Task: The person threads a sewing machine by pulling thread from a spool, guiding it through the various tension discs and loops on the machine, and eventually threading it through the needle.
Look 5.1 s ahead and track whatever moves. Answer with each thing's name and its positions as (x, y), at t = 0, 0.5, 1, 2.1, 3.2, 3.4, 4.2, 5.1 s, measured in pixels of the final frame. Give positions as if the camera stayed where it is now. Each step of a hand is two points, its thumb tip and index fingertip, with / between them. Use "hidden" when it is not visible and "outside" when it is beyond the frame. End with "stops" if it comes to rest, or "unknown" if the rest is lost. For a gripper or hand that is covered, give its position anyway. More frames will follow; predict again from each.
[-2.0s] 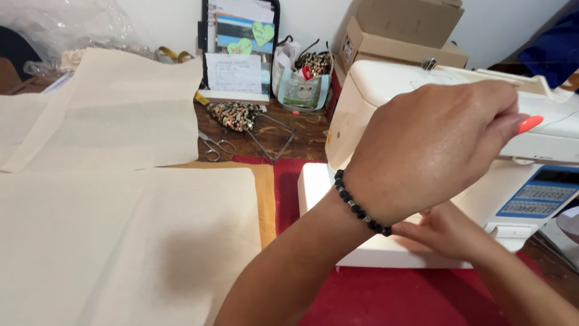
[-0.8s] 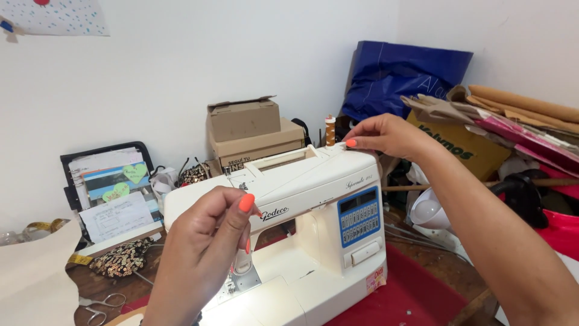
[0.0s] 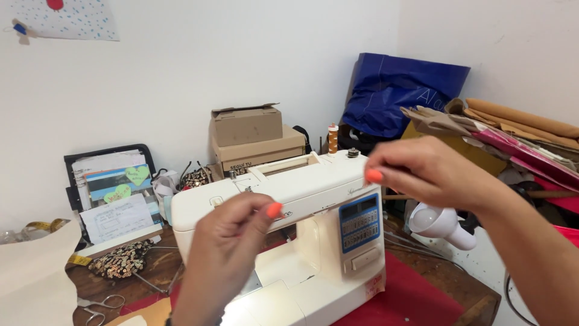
strand of brown thread: (326, 192) (351, 209) (340, 170) (323, 170) (320, 169) (324, 170) stops
left hand: (275, 210)/(281, 217) (260, 242)/(254, 258) (329, 189)/(341, 205) (282, 212)/(293, 210) (289, 192)/(288, 200) (289, 194)/(288, 203) (293, 189)/(296, 197) (291, 190)/(293, 195)
right hand: (373, 175)/(372, 185) (451, 172)/(445, 171) (347, 151)/(349, 159) (355, 144)/(353, 147) (349, 147)/(360, 144) (345, 143)/(351, 140) (367, 146)/(366, 144) (348, 138)/(351, 140)

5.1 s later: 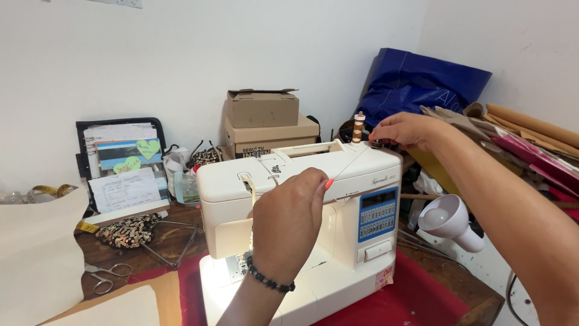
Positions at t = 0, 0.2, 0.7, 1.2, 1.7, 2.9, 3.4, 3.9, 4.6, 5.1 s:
left hand: (321, 180)/(320, 185) (322, 180)/(321, 187) (332, 183)/(330, 189) (322, 180)/(322, 190) (321, 180)/(318, 191) (317, 185)/(315, 191) (319, 186)/(317, 190) (320, 188)/(318, 189) (322, 190)/(321, 194) (326, 193)/(325, 198)
right hand: (369, 135)/(372, 137) (376, 134)/(379, 137) (372, 138)/(376, 146) (388, 153)/(373, 151) (413, 150)/(398, 141) (436, 112)/(387, 115) stops

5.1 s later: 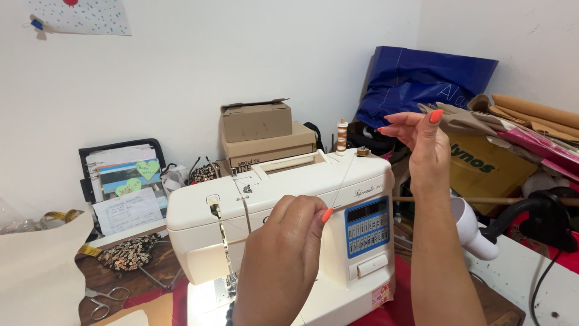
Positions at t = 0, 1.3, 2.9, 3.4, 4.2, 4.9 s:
strand of brown thread: (343, 181) (346, 183) hidden (333, 184) (327, 180) (323, 178)
left hand: (321, 214)/(323, 219) (324, 218)/(325, 219) (297, 236)/(297, 236) (298, 229)/(301, 234) (294, 220)/(299, 225) (291, 217)/(296, 221)
right hand: (439, 116)/(390, 121) (432, 117)/(387, 122) (435, 112)/(401, 114) (445, 109)/(388, 116) (401, 113)/(364, 137) (366, 127)/(357, 144)

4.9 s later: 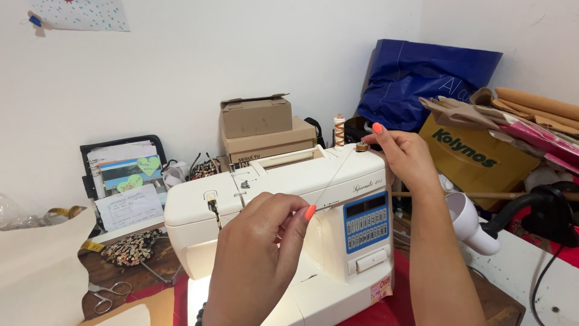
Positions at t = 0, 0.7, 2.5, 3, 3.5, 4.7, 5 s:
strand of brown thread: (334, 177) (332, 195) hidden hidden hidden hidden hidden
small metal bobbin: (362, 147) (363, 154) hidden hidden hidden outside outside
white plastic extension table: (288, 310) (288, 310) (288, 310) (288, 310) (288, 310) (149, 294) (166, 304)
left hand: (304, 214)/(308, 217) (303, 213)/(297, 231) unknown
right hand: (374, 125)/(364, 141) (373, 146)/(364, 151) unknown

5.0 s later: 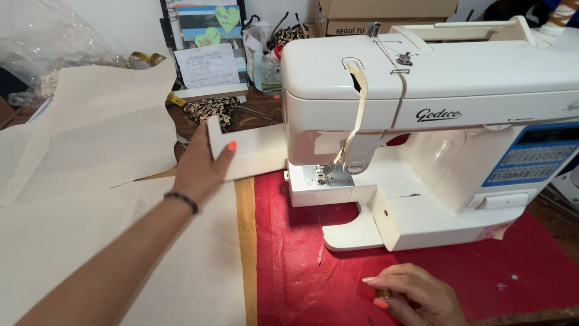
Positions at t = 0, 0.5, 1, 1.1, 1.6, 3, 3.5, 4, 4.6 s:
small metal bobbin: (384, 292) (381, 294) (379, 291) (376, 289) (371, 291) (382, 286) (556, 217) (539, 229) (539, 229)
white hinged bobbin door: (321, 197) (322, 214) stops
metal bobbin case: hidden (322, 192) (322, 192) (322, 192) (314, 191) hidden hidden (360, 316) (339, 220)
left hand: (234, 145)/(207, 129) (303, 260)/(295, 213) (312, 224)/(304, 193) (312, 221)/(306, 195) (314, 197)/(309, 199) unknown
right hand: (377, 300)/(369, 283) (377, 300)/(368, 283) (373, 300)/(364, 282) (371, 297)/(361, 281) (367, 301)/(359, 284) (378, 295)/(368, 277) (551, 223)/(546, 211) (448, 298)/(452, 232) (397, 306)/(394, 308)

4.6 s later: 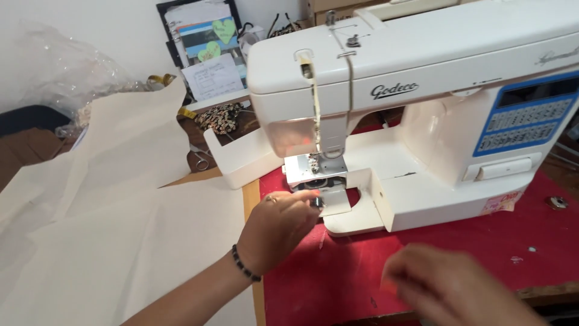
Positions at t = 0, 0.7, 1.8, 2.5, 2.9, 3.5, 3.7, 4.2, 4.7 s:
metal bobbin case: (318, 202) (312, 176) (314, 177) (320, 185) (318, 188) (317, 185) (320, 184) (325, 183) (329, 182)
left hand: (312, 209)/(301, 225) (306, 178)/(304, 192) (314, 179)/(287, 159) (315, 182)/(306, 158) (310, 185)/(300, 165) (307, 177)/(298, 154) (317, 188)/(299, 154) (332, 228)/(327, 166) (316, 193)/(291, 206)
right hand: (390, 283)/(388, 286) (376, 293)/(379, 297) (353, 281)/(355, 284) (334, 279)/(328, 282) (338, 280)/(332, 280) (325, 285)/(323, 274) (376, 256)/(383, 244) (354, 193)/(350, 187) (361, 185)/(354, 183)

